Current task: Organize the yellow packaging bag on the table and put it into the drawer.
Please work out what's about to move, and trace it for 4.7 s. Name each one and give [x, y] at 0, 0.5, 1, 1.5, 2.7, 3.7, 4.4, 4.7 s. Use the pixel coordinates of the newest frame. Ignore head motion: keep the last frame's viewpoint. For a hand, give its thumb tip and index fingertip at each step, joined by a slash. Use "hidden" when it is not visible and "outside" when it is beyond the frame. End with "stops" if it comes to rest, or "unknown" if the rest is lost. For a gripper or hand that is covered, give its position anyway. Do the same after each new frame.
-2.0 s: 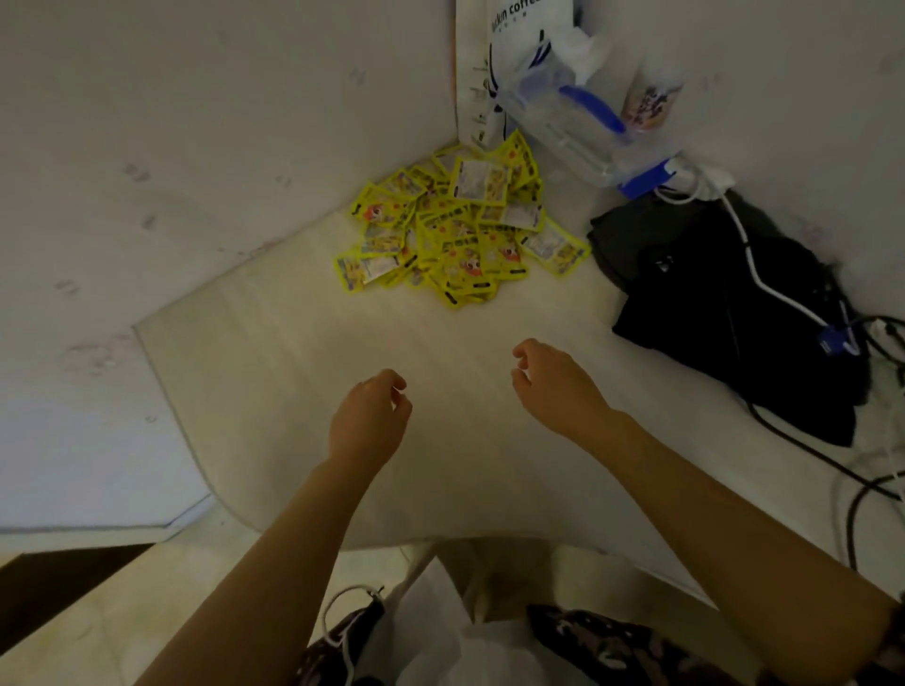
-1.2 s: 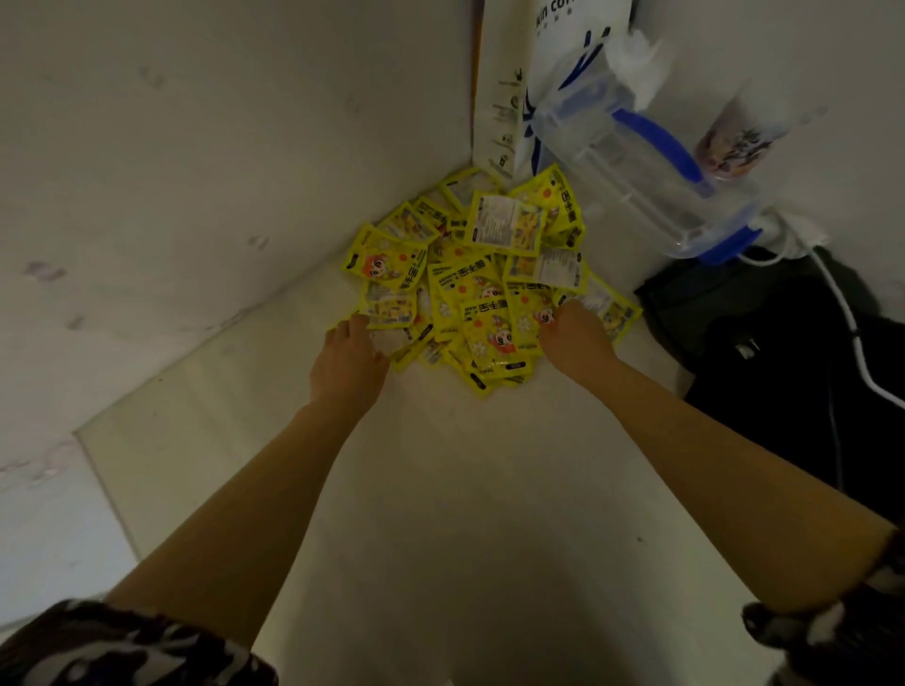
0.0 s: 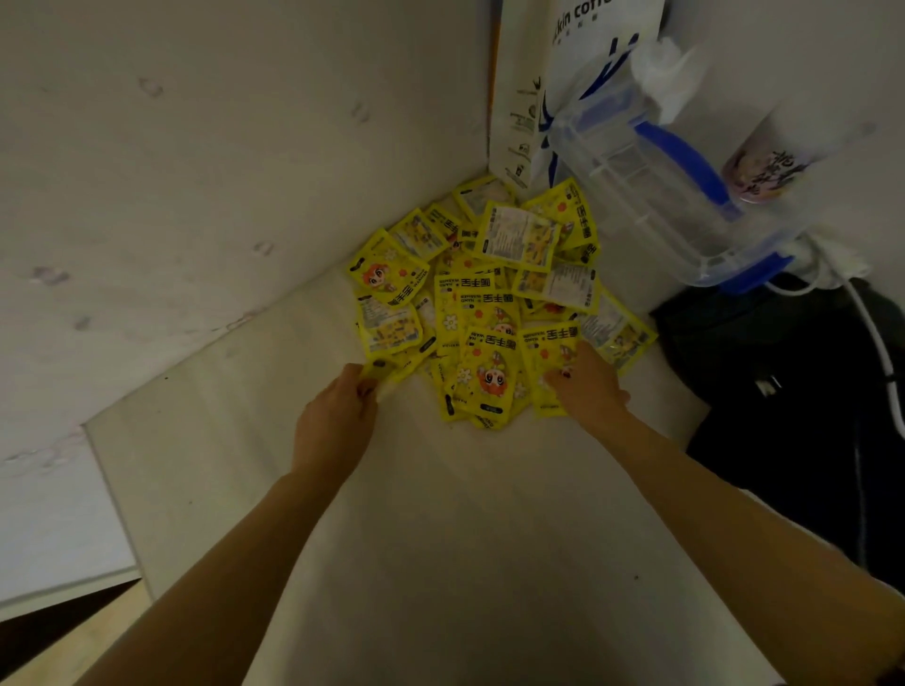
bunch of yellow packets: [379, 373] [388, 320] [393, 323] [379, 341] [482, 376] [457, 408] [414, 521] [395, 591]
bunch of yellow packets: [552, 365] [592, 326] [583, 341] [572, 354] [545, 293] [566, 333] [537, 528] [516, 630]
left hand: [371, 387]/[364, 375] [390, 310]/[381, 309] [394, 316]/[379, 326] [380, 336]/[367, 337] [476, 368]/[473, 361] [456, 397]/[445, 388] [410, 511]/[409, 497] [395, 580]/[396, 565]
right hand: [551, 370]/[566, 360] [602, 336]/[620, 323] [596, 341]/[605, 335] [588, 354]/[588, 330] [552, 292]/[563, 282] [572, 329]/[580, 315] [540, 532]/[567, 541] [518, 642]/[543, 642]

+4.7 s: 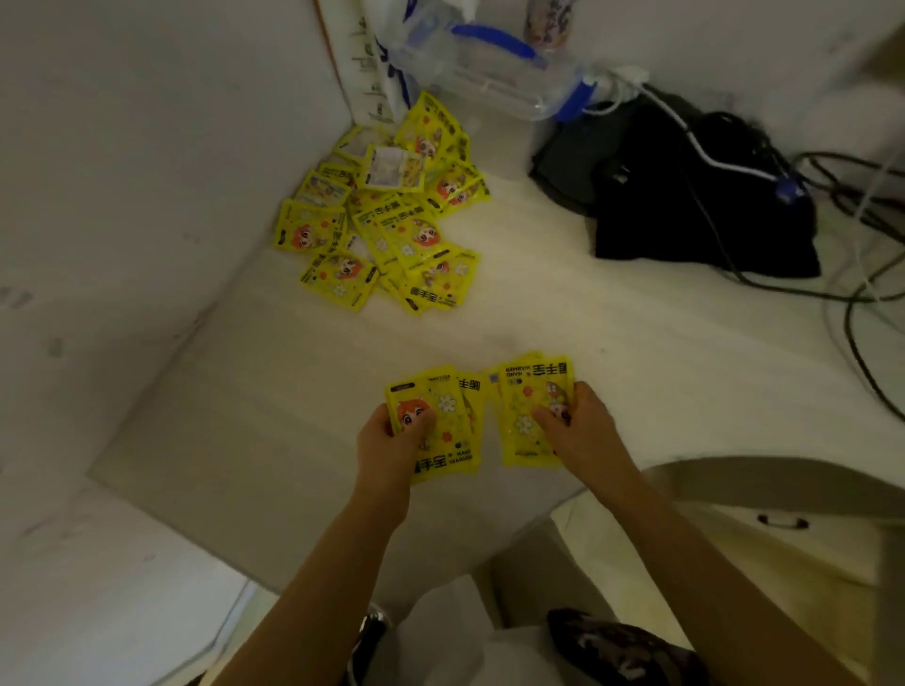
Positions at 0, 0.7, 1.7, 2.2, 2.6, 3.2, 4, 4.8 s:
bunch of yellow packets: [434, 421] [616, 565] outside outside outside outside outside outside
bunch of yellow packets: [534, 410] [731, 648] outside outside outside outside outside outside
left hand: [431, 416]/[426, 405] [624, 562]/[624, 545] outside outside outside outside outside outside
right hand: [536, 403]/[554, 400] [740, 652]/[752, 639] outside outside outside outside outside outside

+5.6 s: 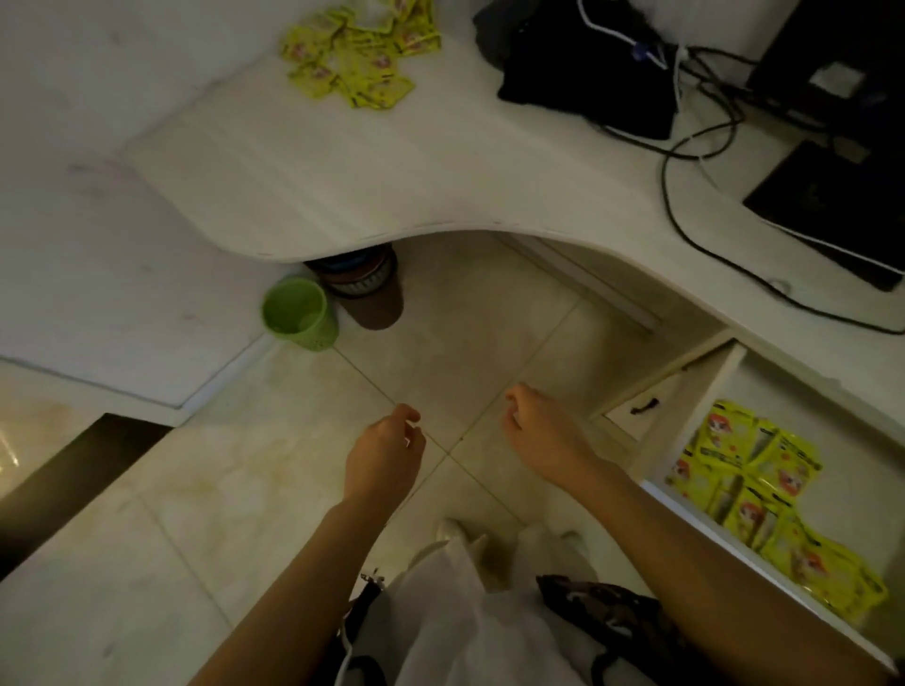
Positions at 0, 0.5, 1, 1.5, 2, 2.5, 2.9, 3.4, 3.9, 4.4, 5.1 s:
bunch of yellow packets: [314, 78] [314, 78] [314, 78] [314, 78] [314, 78] [318, 83] [311, 95] [300, 107] [290, 70] [305, 62] [296, 66]
bunch of yellow packets: hidden [375, 61] [375, 61] [375, 61] [375, 61] [373, 59] [376, 71] [381, 66] [387, 69] [386, 96] [388, 97]
left hand: [415, 422]/[417, 410] [333, 290]/[334, 283] [313, 177]/[310, 175] [273, 110]/[276, 109] [280, 84]/[288, 80] [317, 69]/[334, 50] [301, 89]/[320, 71] [295, 96]/[292, 82] [279, 55]/[288, 46] [302, 48]/[320, 37] [285, 53]/[298, 46]
right hand: [506, 405]/[506, 391] [414, 276]/[414, 266] [386, 143]/[387, 140] [371, 88]/[378, 88] [374, 66]/[382, 70] [371, 45]/[393, 48] [368, 61]/[396, 50] [379, 52]/[393, 49] [382, 58]/[382, 56] [386, 78]/[372, 78] [383, 82]/[378, 77]

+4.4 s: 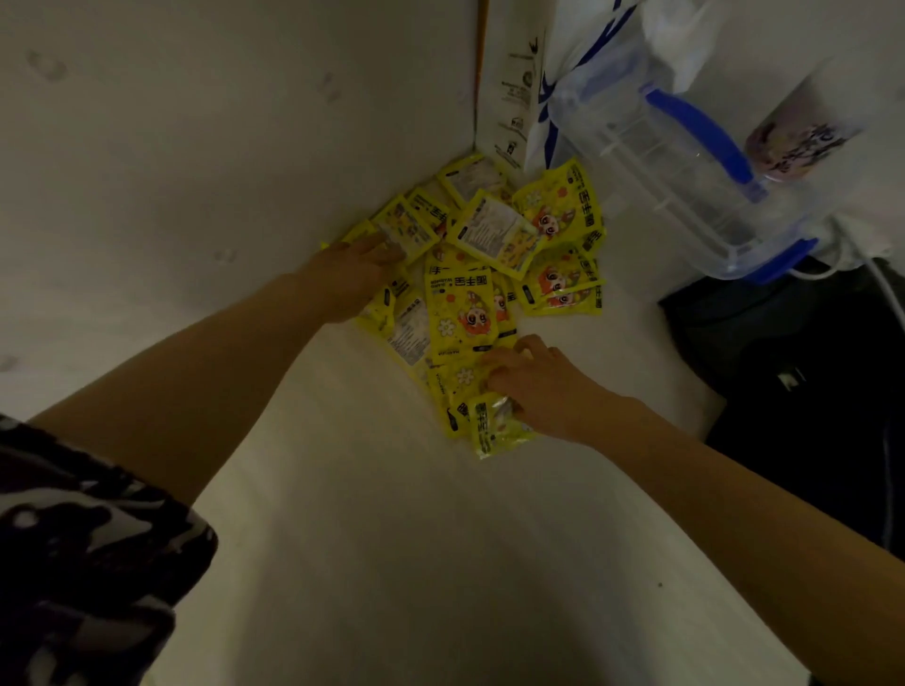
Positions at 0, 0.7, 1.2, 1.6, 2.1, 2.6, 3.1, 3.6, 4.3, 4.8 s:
bunch of yellow packets: [368, 290] [351, 299] [362, 301] [429, 329] [445, 336] [446, 342] [427, 367] [396, 457] [412, 656] outside
bunch of yellow packets: [506, 413] [508, 410] [511, 346] [526, 220] [497, 236] [508, 259] [527, 269] [538, 427] outside outside
left hand: [367, 288]/[398, 257] [337, 299]/[360, 277] [362, 294]/[353, 270] [436, 321]/[426, 313] [457, 334]/[437, 313] [456, 337]/[444, 327] [427, 349]/[417, 344] [390, 456]/[375, 439] [408, 678]/[403, 645] outside
right hand: [514, 399]/[486, 380] [506, 402]/[495, 371] [516, 340]/[510, 311] [530, 221]/[549, 229] [508, 228]/[523, 229] [517, 250]/[521, 249] [534, 266]/[542, 249] [544, 424]/[564, 431] outside outside

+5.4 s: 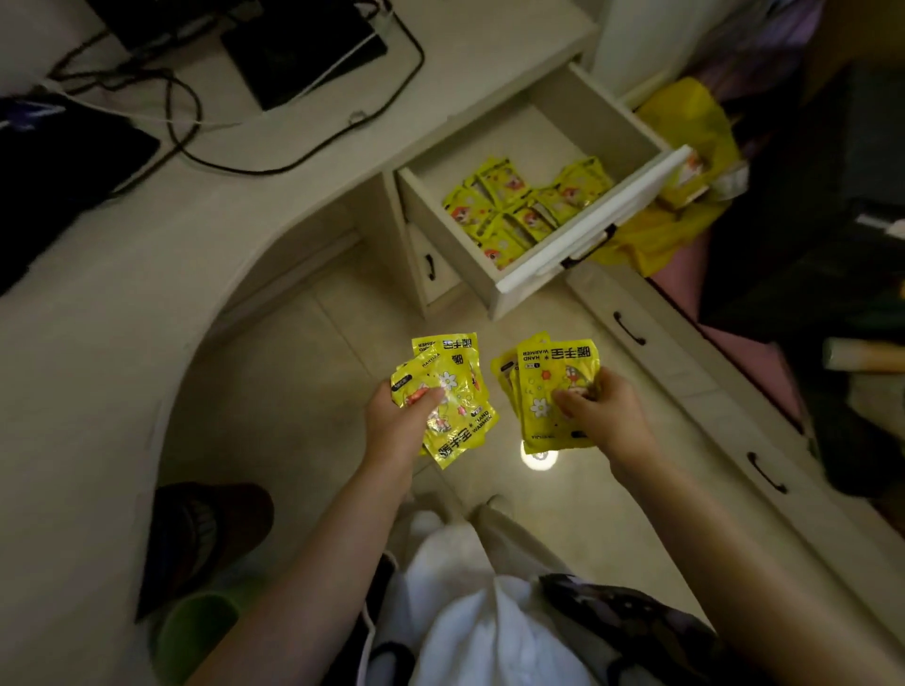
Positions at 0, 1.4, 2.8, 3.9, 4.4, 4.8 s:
bunch of yellow packets: [445, 399] [534, 177] [521, 178] [519, 185] [519, 185] hidden
bunch of yellow packets: [553, 393] [603, 141] [558, 151] [559, 156] [559, 156] hidden
left hand: [443, 395]/[428, 381] [538, 159]/[514, 168] [510, 176]/[494, 186] [530, 287]/[515, 284] [439, 489]/[424, 484] [262, 564]/[248, 559]
right hand: [559, 394]/[567, 393] [608, 123]/[611, 125] [586, 139]/[584, 152] [555, 224]/[541, 227] [443, 378]/[421, 378] [266, 444]/[247, 442]

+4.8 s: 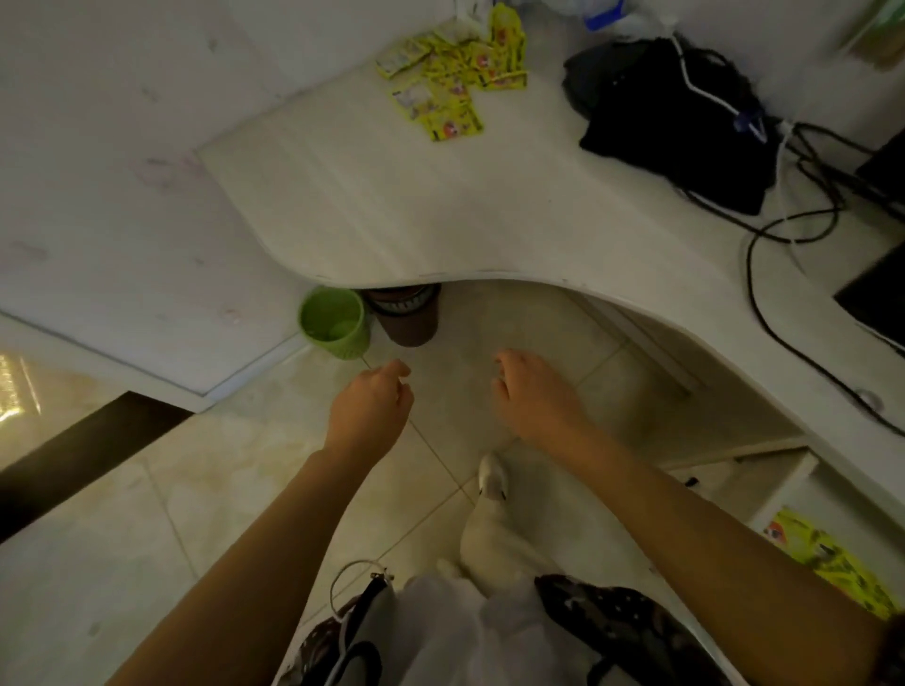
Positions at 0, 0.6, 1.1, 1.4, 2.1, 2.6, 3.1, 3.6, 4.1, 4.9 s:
bunch of yellow packets, white label up: [417, 98] [417, 98] [417, 98] [417, 98] [410, 89] [392, 123] [412, 113] [449, 88] [459, 96] [416, 77]
yellow packet with cartoon face: [451, 120] [451, 120] [451, 120] [451, 120] [446, 124] [453, 132] [473, 116] [483, 53] [479, 57] [474, 54]
left hand: [404, 380]/[406, 367] [410, 209]/[407, 206] [377, 129]/[387, 130] [377, 106]/[386, 107] [406, 105]/[432, 84] [390, 108]/[397, 103] [412, 94]/[405, 91] [446, 75]/[436, 79] [455, 84]/[435, 88] [414, 71]/[404, 63]
right hand: [498, 371]/[496, 352] [484, 191]/[480, 186] [462, 120]/[465, 119] [460, 103]/[459, 101] [453, 126]/[448, 116] [457, 137]/[459, 120] [469, 119]/[477, 106] [475, 57]/[487, 35] [476, 64]/[487, 38] [469, 58]/[481, 39]

